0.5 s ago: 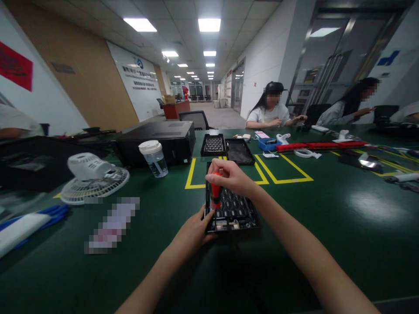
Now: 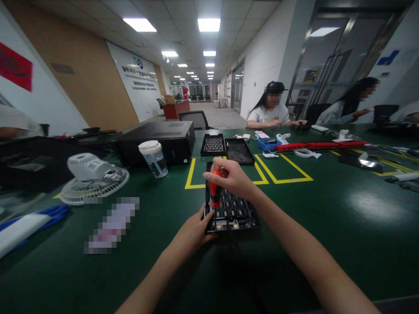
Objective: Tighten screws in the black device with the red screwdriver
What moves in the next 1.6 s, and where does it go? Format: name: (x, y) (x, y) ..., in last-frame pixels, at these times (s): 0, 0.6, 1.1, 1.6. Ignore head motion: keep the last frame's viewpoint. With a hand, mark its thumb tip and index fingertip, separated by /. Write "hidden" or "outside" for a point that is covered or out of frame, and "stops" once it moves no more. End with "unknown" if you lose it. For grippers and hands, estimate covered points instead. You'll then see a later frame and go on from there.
right hand: (204, 177)/(219, 177) (203, 172)/(220, 178) (202, 171)/(220, 178) (205, 168)/(222, 177)

